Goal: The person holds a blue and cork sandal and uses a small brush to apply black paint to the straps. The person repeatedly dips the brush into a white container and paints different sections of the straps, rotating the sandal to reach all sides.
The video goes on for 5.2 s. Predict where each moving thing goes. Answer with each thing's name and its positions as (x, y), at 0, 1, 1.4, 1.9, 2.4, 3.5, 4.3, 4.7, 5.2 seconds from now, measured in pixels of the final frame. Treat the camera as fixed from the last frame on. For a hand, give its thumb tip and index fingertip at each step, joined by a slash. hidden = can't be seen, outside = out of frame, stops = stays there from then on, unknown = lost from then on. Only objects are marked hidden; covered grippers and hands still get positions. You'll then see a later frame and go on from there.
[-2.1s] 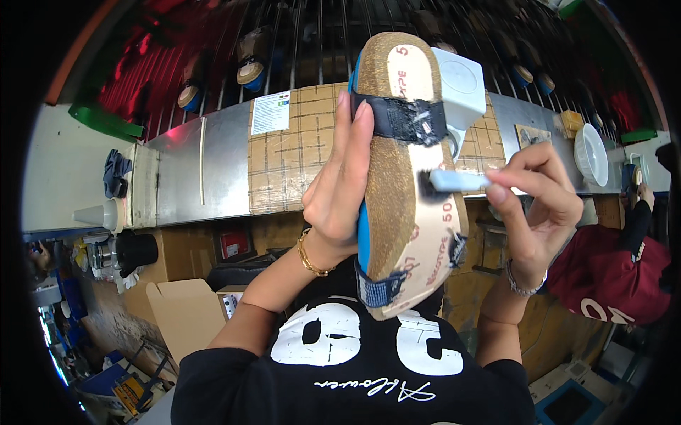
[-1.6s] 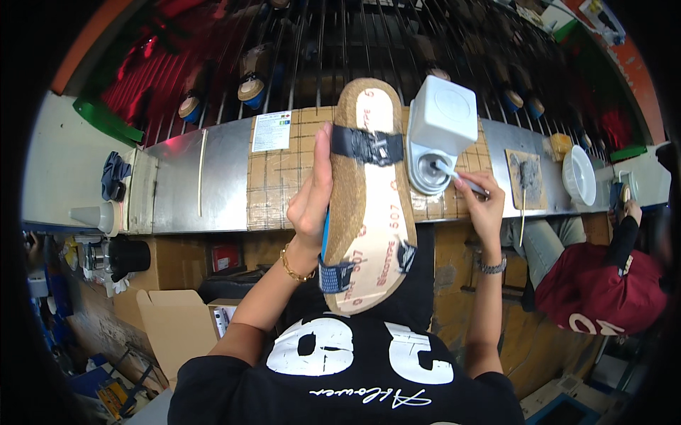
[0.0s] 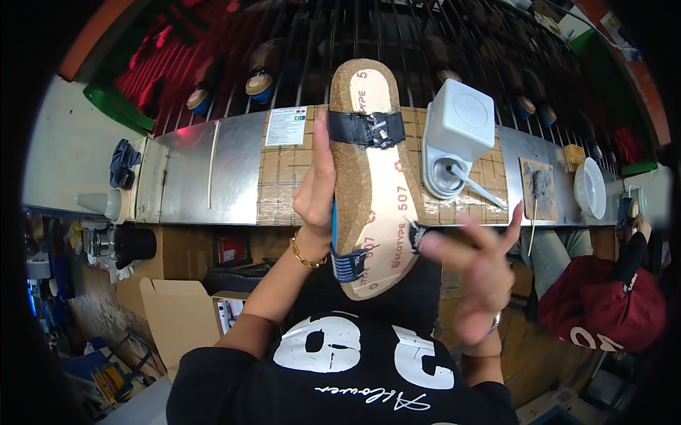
cork sandal on light blue last: (371, 178) (366, 199) (400, 194) (422, 199) (425, 206) (409, 203) (409, 204) (389, 181) (396, 178)
small white-handled brush: (476, 186) (470, 185) (509, 191) (476, 187) (487, 205) (445, 266) (466, 210) (446, 223) (433, 209)
left hand: (371, 160)/(312, 116) (361, 178)/(315, 132) (400, 178)/(346, 122) (402, 183)/(347, 122) (411, 196)/(364, 125) (412, 180)/(354, 102) (418, 172)/(370, 100) (393, 158)/(325, 88) (385, 149)/(334, 84)
right hand: (460, 332)/(450, 230) (475, 184)/(478, 180) (511, 194)/(522, 177) (491, 201)/(508, 185) (491, 205)/(512, 193) (456, 270)/(469, 256) (476, 205)/(477, 186) (462, 223)/(466, 204) (461, 216)/(470, 198)

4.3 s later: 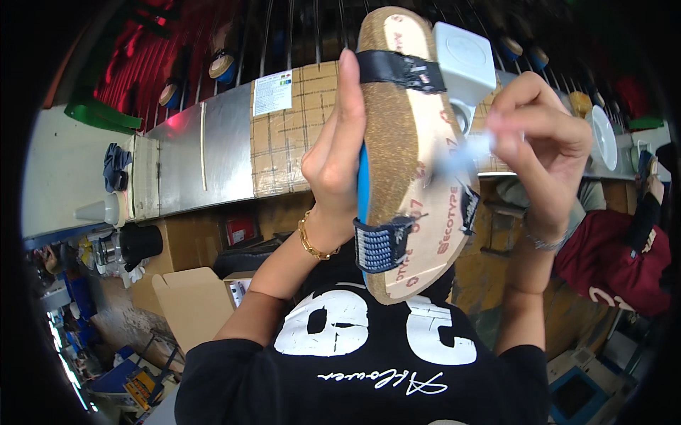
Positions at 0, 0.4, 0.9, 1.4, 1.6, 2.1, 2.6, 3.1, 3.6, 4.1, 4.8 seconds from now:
cork sandal on light blue last: (410, 154) (385, 133) (392, 128) (400, 136) (375, 138) (357, 136) (390, 126) (388, 125) (382, 136) (377, 156) (372, 174)
small white-handled brush: (476, 149) (459, 170) (447, 149) (456, 220) (502, 146) (469, 134) (438, 180) (439, 187) (421, 220) (426, 257) (452, 238)
left hand: (415, 120)/(348, 44) (387, 109)/(299, 44) (377, 101)/(307, 37) (388, 114)/(319, 41) (375, 113)/(298, 47) (346, 107)/(283, 56) (388, 114)/(310, 43) (375, 106)/(310, 41) (365, 114)/(322, 48) (368, 123)/(349, 56) (387, 133)/(363, 62)
right hand: (486, 147)/(484, 126) (471, 171)/(473, 149) (469, 163)/(477, 139) (474, 208)/(474, 196) (507, 146)/(506, 133) (481, 136)/(482, 134) (453, 191)/(465, 167) (452, 208)/(460, 187) (433, 220)/(440, 201) (441, 246)/(446, 225) (458, 231)/(465, 204)

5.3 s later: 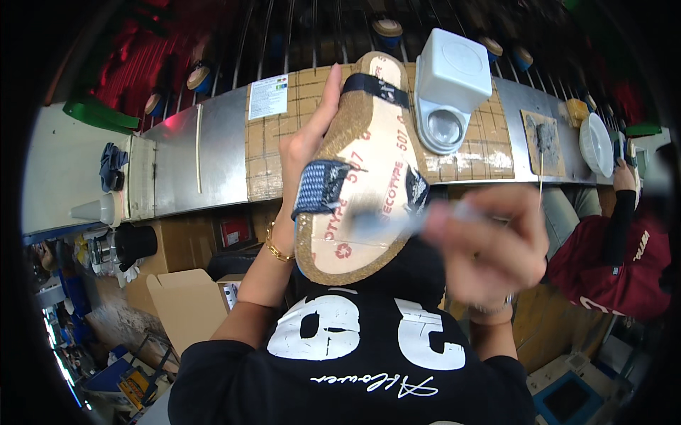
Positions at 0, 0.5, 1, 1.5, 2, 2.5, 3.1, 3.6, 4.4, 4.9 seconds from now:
cork sandal on light blue last: (362, 170) (305, 124) (307, 155) (398, 169) (423, 177) (425, 182) (425, 184) (394, 167) (400, 167) (414, 188)
small white-handled brush: (402, 221) (472, 124) (468, 139) (500, 121) (474, 137) (484, 149) (475, 176) (456, 159) stops
left hand: (370, 138)/(334, 68) (209, 163)/(275, 80) (235, 110)/(335, 88) (331, 106)/(412, 106) (341, 142)/(442, 160) (344, 133)/(444, 154) (347, 121)/(453, 141) (291, 90)/(424, 95) (320, 113)/(428, 106) (324, 90)/(439, 87)
right hand: (437, 222)/(431, 209) (488, 136)/(486, 125) (477, 143)/(476, 143) (511, 142)/(522, 124) (493, 157)/(510, 138) (499, 160)/(519, 142) (504, 177)/(510, 153) (476, 167)/(484, 145) (499, 185)/(507, 165) (483, 153)/(490, 134)

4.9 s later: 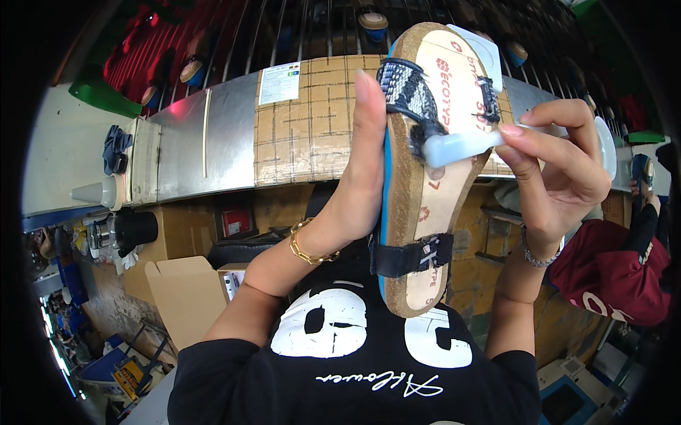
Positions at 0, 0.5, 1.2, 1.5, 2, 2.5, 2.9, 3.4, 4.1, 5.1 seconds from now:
cork sandal on light blue last: (433, 170) (416, 166) (400, 154) (401, 158) (401, 164) (403, 159) (338, 122) (322, 118) (355, 131) (389, 152)
small white-handled brush: (476, 142) (459, 185) (452, 208) (455, 215) (458, 234) (443, 111) (442, 183) (435, 217) (429, 245) (440, 236)
left hand: (357, 66)/(456, 79) (305, 61)/(449, 76) (282, 62)/(421, 60) (279, 72)/(421, 62) (297, 66)/(406, 58) (286, 64)/(411, 64) (235, 93)/(283, 40) (281, 113)/(216, 85) (272, 53)/(359, 46) (337, 46)/(426, 65)
right hand: (497, 143)/(505, 123) (486, 185)/(486, 163) (486, 217)/(485, 189) (488, 220)/(488, 193) (485, 233)/(484, 213) (480, 123)/(481, 103) (465, 191)/(466, 172) (469, 231)/(461, 202) (463, 235)/(454, 223) (452, 230)/(452, 213)

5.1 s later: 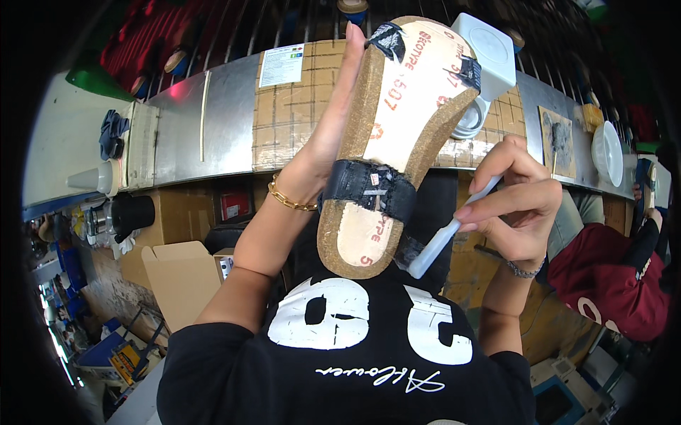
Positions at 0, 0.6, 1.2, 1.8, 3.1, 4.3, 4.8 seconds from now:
cork sandal on light blue last: (396, 143) (379, 117) (242, 19) stops
small white-handled brush: (445, 236) (410, 173) (496, 121) (460, 128) (475, 119) (512, 116) (527, 134)
cork sandal on dark blue last: (353, 7) (353, 7) (353, 7) (353, 7) (299, 76) (445, 160) (452, 164)
left hand: (344, 27)/(439, 52) (300, 38)/(397, 51) (231, 25)/(264, 16) outside (315, 128)/(267, 20) (423, 147)/(415, 94) (424, 157)/(436, 111)
right hand: (458, 230)/(459, 212) (454, 168)/(442, 154) (497, 136)/(500, 125) (467, 143)/(457, 132) (492, 128)/(495, 123) (536, 136)/(548, 116) (548, 148)/(564, 126)

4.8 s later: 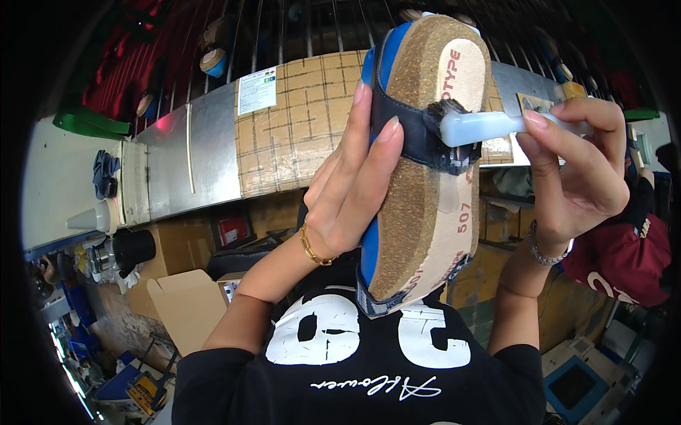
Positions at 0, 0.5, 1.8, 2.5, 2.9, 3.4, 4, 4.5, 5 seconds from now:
small white-handled brush: (493, 125) (492, 151) (474, 162) (450, 228) (444, 233) (429, 175) (440, 185) (450, 235) (405, 248)
cork sandal on dark blue last: (424, 168) (424, 168) (403, 153) (406, 156) (406, 157) (371, 133) (390, 134) (393, 144) (374, 124)
left hand: (394, 166)/(392, 120) (393, 165)/(390, 118) (392, 139)/(365, 79) (379, 116)/(336, 65) (385, 118)/(342, 65) (370, 106)/(297, 55) (380, 102)/(307, 41) (372, 109)/(314, 48) (361, 103)/(293, 49)
right hand: (518, 136)/(529, 110) (515, 157)/(521, 129) (498, 164)/(503, 135) (472, 226)/(477, 207) (470, 233)/(468, 207) (455, 179)/(458, 151) (462, 187)/(467, 163) (466, 223)/(469, 192) (443, 239)/(434, 230)

